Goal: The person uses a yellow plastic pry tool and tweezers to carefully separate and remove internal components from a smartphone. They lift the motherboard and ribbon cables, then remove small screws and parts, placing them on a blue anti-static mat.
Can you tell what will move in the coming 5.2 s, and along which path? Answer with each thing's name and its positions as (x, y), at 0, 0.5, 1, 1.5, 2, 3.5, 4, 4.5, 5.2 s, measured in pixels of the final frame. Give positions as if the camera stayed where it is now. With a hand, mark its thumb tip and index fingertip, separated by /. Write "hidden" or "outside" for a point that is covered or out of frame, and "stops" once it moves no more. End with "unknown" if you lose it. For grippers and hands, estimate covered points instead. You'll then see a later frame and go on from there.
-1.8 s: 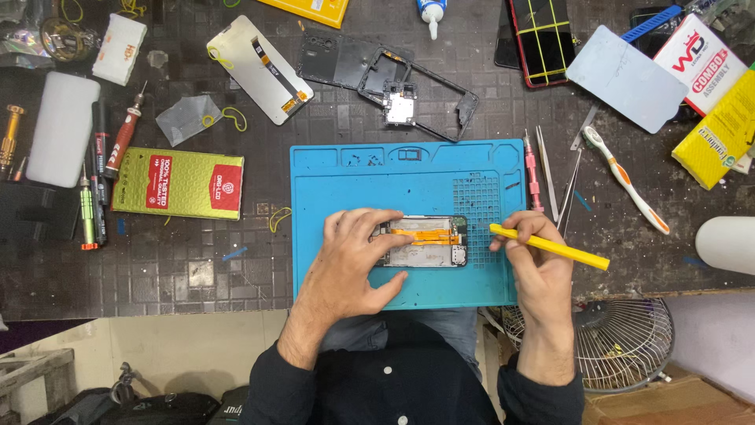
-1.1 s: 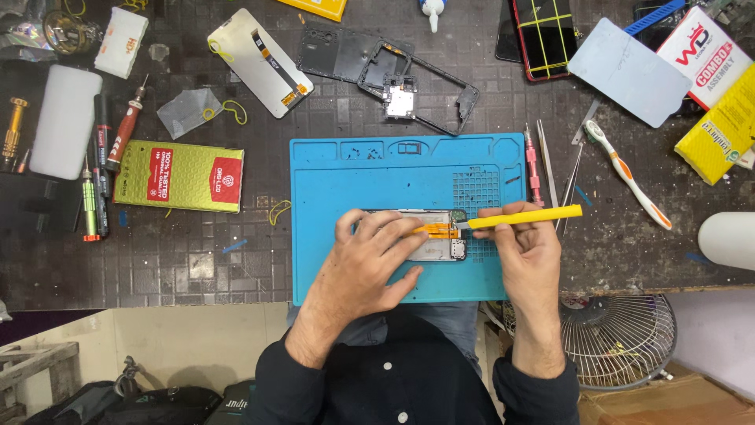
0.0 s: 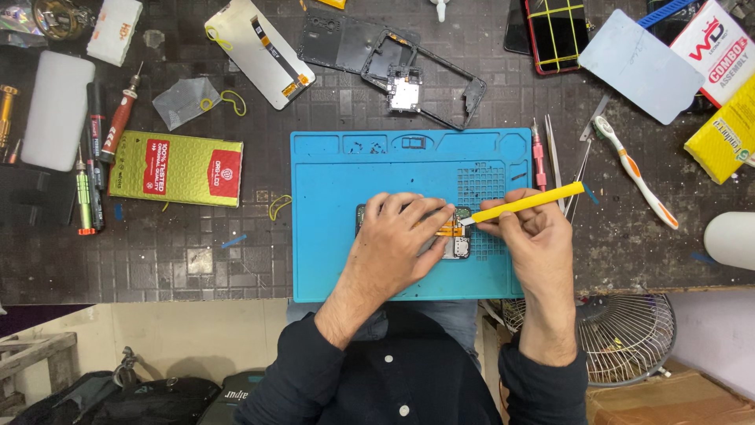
yellow utility knife: (526, 203) (527, 205) (527, 204) (529, 200) (544, 259) (531, 234) (496, 227) (487, 234) (493, 226)
left hand: (444, 243)/(448, 209) (445, 242)/(447, 209) (445, 243)/(450, 208) (446, 241)/(449, 207) (446, 240)/(448, 208) (448, 241)/(450, 223) (458, 264)/(450, 221) stops
right hand: (504, 208)/(503, 196) (505, 211)/(505, 200) (507, 210)/(508, 201) (511, 205)/(512, 192) (511, 252)/(525, 248) (514, 240)/(500, 231) (487, 241)/(471, 226) (478, 255)/(465, 230) (481, 240)/(467, 233)

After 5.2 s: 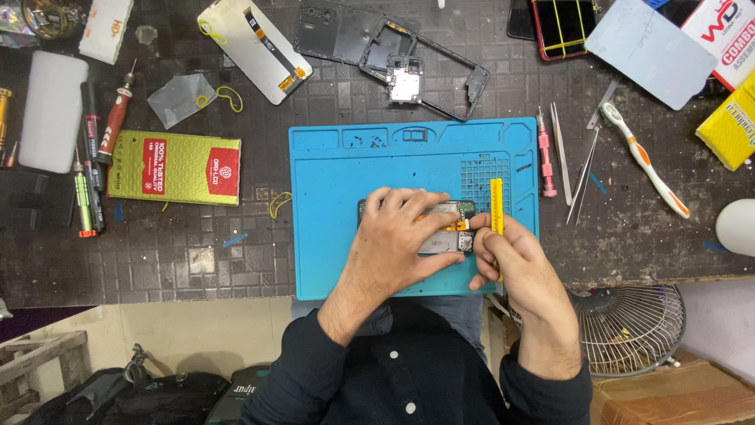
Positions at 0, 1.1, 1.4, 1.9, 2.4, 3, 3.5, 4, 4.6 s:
yellow utility knife: (497, 218) (479, 228) (544, 231) (541, 229) (540, 223) (533, 209) (527, 198) (516, 195) (473, 251)
small silver and black speaker module: (466, 241) (466, 241) (466, 241) (466, 241) (466, 241) (466, 241) (466, 241) (462, 246) (448, 266)
left hand: (460, 260)/(452, 217) (439, 226)/(440, 207) (441, 229)/(441, 210) stops
right hand: (484, 233)/(470, 226) (468, 236)/(476, 227) (534, 233)/(521, 231) (528, 225)/(528, 218) (527, 223)/(524, 214) (520, 208)/(512, 203) (517, 199)/(507, 195) (509, 191)/(496, 199) (450, 277)/(470, 250)

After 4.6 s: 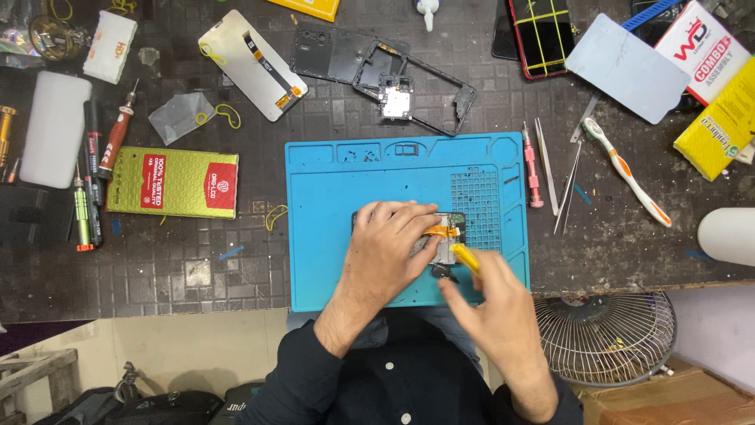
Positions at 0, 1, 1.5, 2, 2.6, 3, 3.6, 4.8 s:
yellow utility knife: (467, 259) (461, 140) (497, 144) (481, 229) (532, 208) (553, 225) (561, 254) (536, 237)
small silver and black speaker module: (442, 273) (440, 166) (450, 145) stops
left hand: (437, 239)/(435, 218) (436, 243)/(434, 219) (436, 236)/(435, 220) (435, 237)/(434, 222) (444, 248)/(437, 215) (452, 268)/(438, 208) (453, 276)/(433, 215) (447, 270)/(434, 216)
right hand: (446, 284)/(464, 258) (450, 160)/(453, 146) (497, 164)/(499, 149) (470, 234)/(477, 221) (507, 226)/(503, 217) (519, 222)/(526, 213) (538, 247)/(538, 234) (505, 229)/(512, 216)

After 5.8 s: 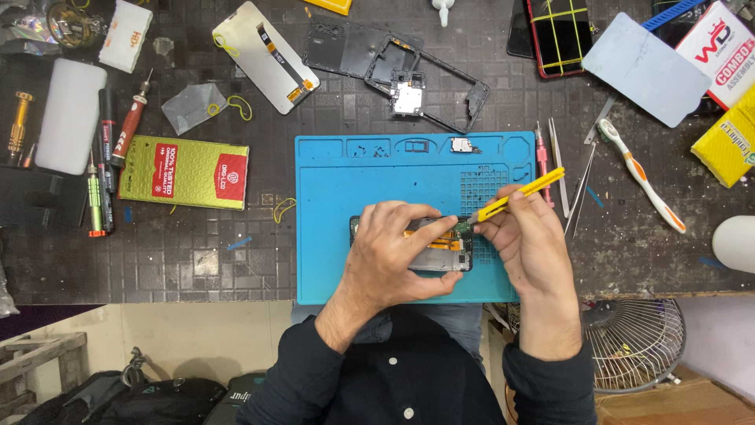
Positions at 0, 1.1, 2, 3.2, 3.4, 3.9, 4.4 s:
yellow utility knife: (519, 195) (479, 198) (482, 196) (488, 196) (485, 199) (488, 198) (485, 221)
left hand: (457, 275)/(451, 222) (457, 255)/(446, 215) (450, 225)/(448, 210) (447, 223)/(443, 217) (447, 221)/(442, 216) (462, 250)/(454, 213) (456, 235)/(455, 215)
right hand: (519, 194)/(500, 193) (467, 211)/(469, 207) (465, 212)/(472, 205) (476, 213)/(483, 204) (477, 215)/(478, 207) (479, 213)/(482, 204) (479, 234)/(481, 223)

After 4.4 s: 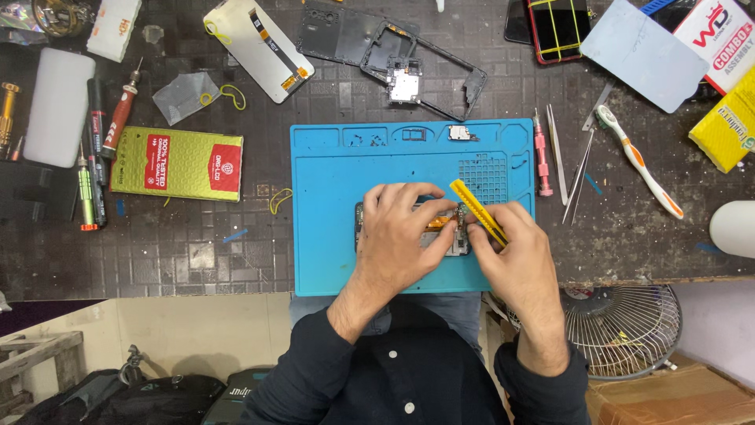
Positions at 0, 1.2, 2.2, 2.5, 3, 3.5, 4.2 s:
yellow utility knife: (479, 213) (473, 211) (490, 146) (483, 129) (490, 218) (472, 215) (510, 151)
small green circuit board: (462, 218) (464, 221) (467, 165) (436, 132) stops
right hand: (473, 226)/(475, 215) (467, 233)/(476, 197) (481, 162)/(484, 163) (469, 139)/(489, 121) (474, 233)/(481, 213) (466, 232)/(471, 224) (491, 171)/(500, 164)

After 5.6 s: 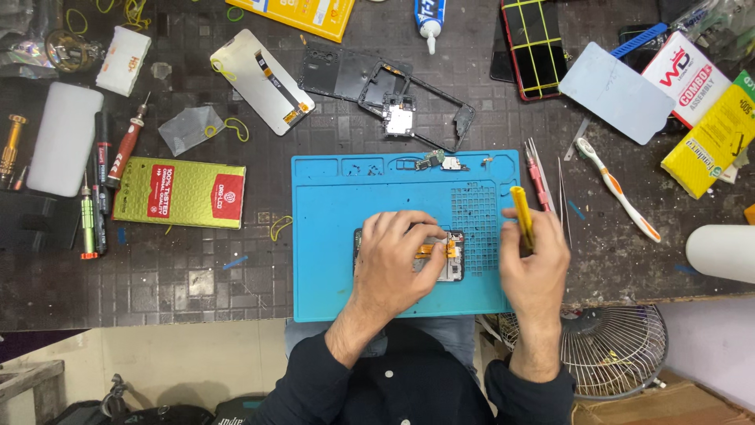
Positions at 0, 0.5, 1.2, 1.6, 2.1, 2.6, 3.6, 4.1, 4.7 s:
yellow utility knife: (524, 217) (455, 236) (450, 237) (463, 236) (448, 235) (448, 233) (560, 243) (540, 253) (527, 255)
left hand: (439, 247)/(438, 239) (421, 246)/(427, 229) (413, 249)/(424, 228) (422, 253)/(432, 241) (425, 254)/(438, 231) (424, 252)/(429, 243) (442, 250)/(442, 225) stops
right hand: (509, 224)/(511, 213) (459, 246)/(466, 231) (461, 247)/(463, 232) (466, 247)/(471, 230) (457, 244)/(467, 234) (460, 242)/(472, 231) (536, 236)/(532, 232) (505, 250)/(504, 238) (493, 253)/(497, 243)

